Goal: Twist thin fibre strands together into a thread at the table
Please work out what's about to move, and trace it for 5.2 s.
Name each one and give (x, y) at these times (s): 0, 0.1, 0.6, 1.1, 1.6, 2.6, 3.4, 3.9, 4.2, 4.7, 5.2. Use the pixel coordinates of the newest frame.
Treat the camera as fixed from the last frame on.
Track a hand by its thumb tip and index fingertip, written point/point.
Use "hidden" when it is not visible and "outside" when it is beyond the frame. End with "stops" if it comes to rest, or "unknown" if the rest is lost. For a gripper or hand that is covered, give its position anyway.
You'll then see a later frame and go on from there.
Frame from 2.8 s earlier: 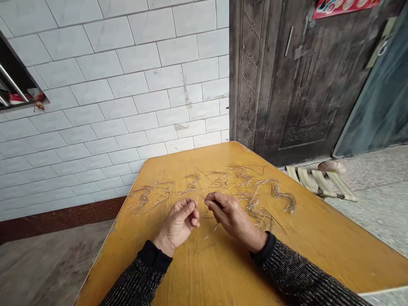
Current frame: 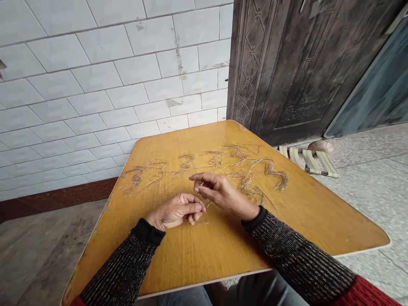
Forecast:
thin twisted fibre strands: (205, 205) (205, 203) (203, 199) (203, 200) (204, 203) (200, 195) (202, 194) (204, 192) stops
left hand: (204, 207)/(204, 213) (202, 204)/(204, 209) (201, 207)/(203, 207) (201, 207)/(200, 209) (204, 210)/(202, 211) (189, 192)/(191, 196) (194, 195)/(194, 196) (195, 192)/(196, 190) (197, 194)/(198, 193) stops
right hand: (197, 189)/(190, 183) (197, 187)/(192, 179) (200, 180)/(198, 179) (201, 183)/(195, 182) (202, 188)/(196, 191) (207, 184)/(199, 176) (204, 176)/(204, 168) (208, 171)/(208, 165) (207, 173)/(207, 166) stops

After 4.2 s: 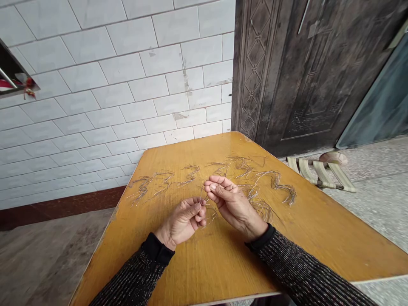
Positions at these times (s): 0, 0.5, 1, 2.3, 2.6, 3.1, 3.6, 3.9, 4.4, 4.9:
thin twisted fibre strands: (209, 205) (209, 203) (209, 205) (210, 205) (207, 206) (203, 208) (200, 198) (199, 201) (193, 206) (193, 203)
left hand: (203, 206)/(203, 205) (202, 205)/(202, 205) (203, 207)/(202, 206) (201, 208)/(201, 212) (202, 213)/(200, 217) (196, 199)/(195, 200) (182, 190)/(187, 183) (177, 191)/(181, 180) (182, 189)/(180, 180) (182, 188)/(177, 184)
right hand: (212, 186)/(211, 179) (213, 185)/(213, 178) (210, 187)/(211, 180) (217, 187)/(212, 185) (215, 196)/(211, 193) (210, 198)/(206, 200) (208, 196)/(200, 193) (204, 195)/(198, 194) (198, 205)/(191, 207) (197, 205)/(193, 209)

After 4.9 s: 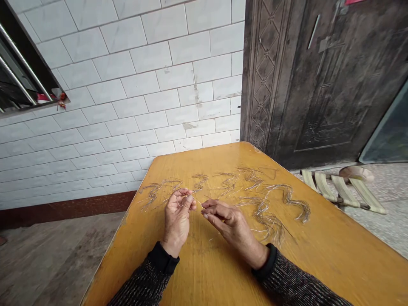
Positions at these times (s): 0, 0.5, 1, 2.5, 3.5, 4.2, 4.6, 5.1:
thin twisted fibre strands: (202, 212) (204, 213) (200, 216) (209, 217) (212, 218) (214, 220) (217, 225) (220, 224)
left hand: (192, 197)/(187, 193) (192, 196)/(191, 197) (195, 197)/(193, 197) (205, 210)/(205, 210) (201, 204)/(205, 207) (207, 213)/(211, 221) (215, 223)/(214, 236) (221, 231)/(220, 234)
right hand: (206, 215)/(203, 218) (210, 206)/(207, 215) (203, 219)/(196, 222) (216, 213)/(207, 217) (219, 210)/(213, 212) (219, 214)/(216, 221) (223, 220)/(217, 225) (213, 209)/(216, 214)

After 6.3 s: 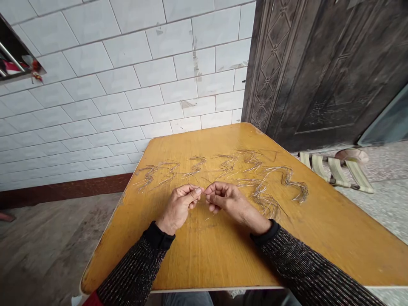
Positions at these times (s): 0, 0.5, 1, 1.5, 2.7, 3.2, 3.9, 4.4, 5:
thin twisted fibre strands: (205, 199) (208, 197) (212, 200) (215, 198) (213, 199) (214, 201) (217, 201) (216, 201) (217, 207)
left hand: (202, 190)/(202, 193) (207, 195)/(207, 200) (212, 198)/(209, 203) (211, 201)/(211, 200) (212, 201)/(211, 203) (213, 204)/(212, 204) (212, 207)/(215, 203) (212, 204)/(212, 206) (215, 210)/(215, 214)
right hand: (204, 197)/(206, 195) (208, 190)/(205, 190) (212, 190)/(214, 187) (214, 188)/(214, 186) (213, 189)/(215, 188) (213, 188)/(213, 186) (213, 188)/(217, 187) (211, 187)/(214, 188) (214, 195)/(210, 191)

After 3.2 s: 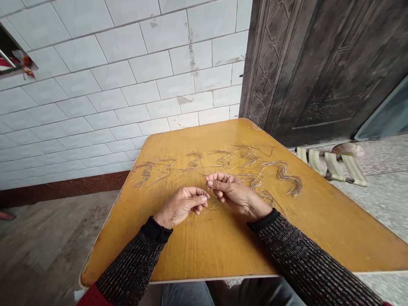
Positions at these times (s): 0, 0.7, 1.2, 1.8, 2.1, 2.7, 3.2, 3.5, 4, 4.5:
thin twisted fibre strands: (209, 196) (213, 196) (211, 196) (212, 201) (213, 204) (215, 202) (208, 191) (207, 191) (205, 189) (204, 190)
left hand: (208, 198)/(207, 199) (207, 201)/(210, 198) (207, 199)/(208, 201) (211, 205)/(210, 208) (213, 209)/(214, 213) (213, 210)/(215, 214) (205, 194)/(205, 198) (205, 194)/(207, 198) (200, 188)/(201, 193) (195, 188)/(198, 192)
right hand: (208, 183)/(209, 181) (208, 183)/(212, 182) (207, 182)/(210, 183) (210, 190)/(206, 186) (209, 188)/(209, 191) (210, 182)/(210, 185) (216, 170)/(219, 172) (213, 176)/(221, 175) (213, 177)/(216, 174) (216, 179)/(210, 173)

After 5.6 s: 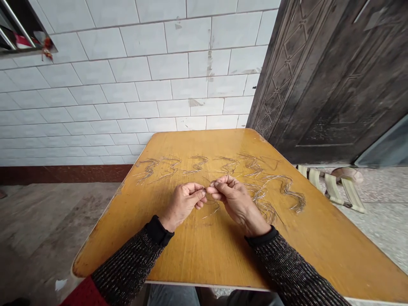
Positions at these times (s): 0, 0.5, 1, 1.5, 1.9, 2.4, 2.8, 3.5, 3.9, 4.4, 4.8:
thin twisted fibre strands: (209, 197) (211, 195) (210, 196) (212, 193) (214, 188) stops
left hand: (207, 191)/(207, 193) (207, 191)/(207, 198) (200, 189)/(198, 195) (199, 183)/(201, 187) (195, 177)/(198, 180) (198, 180)/(200, 183) stops
right hand: (214, 182)/(218, 183) (219, 184)/(221, 184) (228, 187)/(221, 188) (229, 185)/(222, 182) (231, 184)/(225, 183) (230, 183)/(224, 183) (228, 182)/(225, 184) stops

